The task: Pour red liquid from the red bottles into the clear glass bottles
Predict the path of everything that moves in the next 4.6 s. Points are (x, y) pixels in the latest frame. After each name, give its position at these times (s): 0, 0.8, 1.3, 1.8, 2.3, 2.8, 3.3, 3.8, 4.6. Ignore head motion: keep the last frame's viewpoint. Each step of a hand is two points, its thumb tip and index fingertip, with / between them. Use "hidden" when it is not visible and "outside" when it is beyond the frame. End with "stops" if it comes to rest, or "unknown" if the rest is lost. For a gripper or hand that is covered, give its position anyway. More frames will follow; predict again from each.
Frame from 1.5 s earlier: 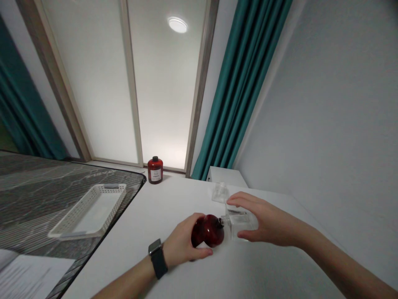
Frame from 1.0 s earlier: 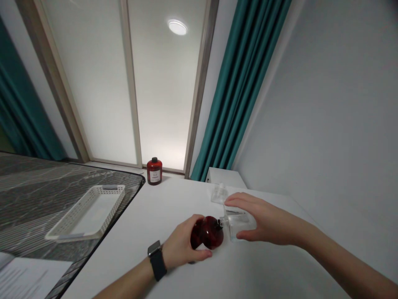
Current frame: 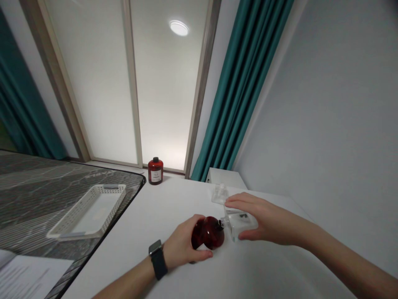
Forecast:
square clear glass bottle: (241, 223) (241, 223) (241, 223) (240, 222) (238, 220) (238, 219) (237, 215) (235, 211) (232, 207)
right hand: (240, 240)/(224, 209) (241, 240)/(223, 209) (242, 241)/(223, 209) (240, 240)/(221, 208) (238, 238)/(219, 208) (240, 237)/(219, 209) (238, 232)/(218, 206) (238, 227)/(219, 203) (238, 218)/(219, 203)

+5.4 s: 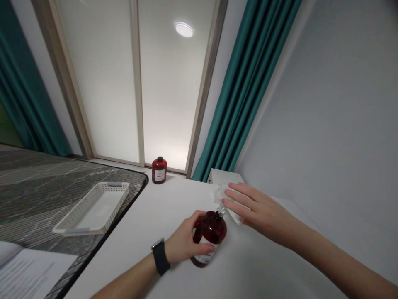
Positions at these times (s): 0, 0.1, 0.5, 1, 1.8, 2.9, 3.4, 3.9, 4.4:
square clear glass bottle: (233, 204) (233, 204) (232, 202) (230, 200) (227, 195) (225, 194) (228, 201) stops
right hand: (240, 210)/(223, 204) (238, 211)/(223, 204) (238, 209)/(223, 205) (235, 208)/(221, 206) (234, 206)/(222, 208) (235, 204)/(224, 207) (238, 210)/(225, 204) (232, 216)/(228, 198) (227, 209)/(233, 187)

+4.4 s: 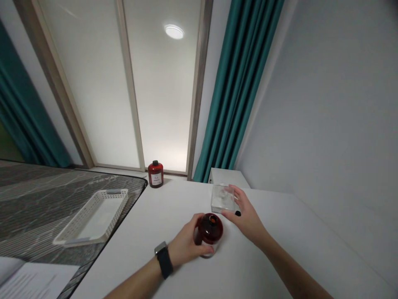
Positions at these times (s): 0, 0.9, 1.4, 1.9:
square clear glass bottle: (225, 200) (207, 202) (192, 200) (194, 208)
left hand: (215, 253)/(210, 218) (202, 217)/(194, 188) (189, 212)/(184, 188) (186, 214)/(190, 192)
right hand: (223, 209)/(229, 187) (205, 213)/(211, 183) (224, 234)/(226, 202) (209, 248)/(213, 215)

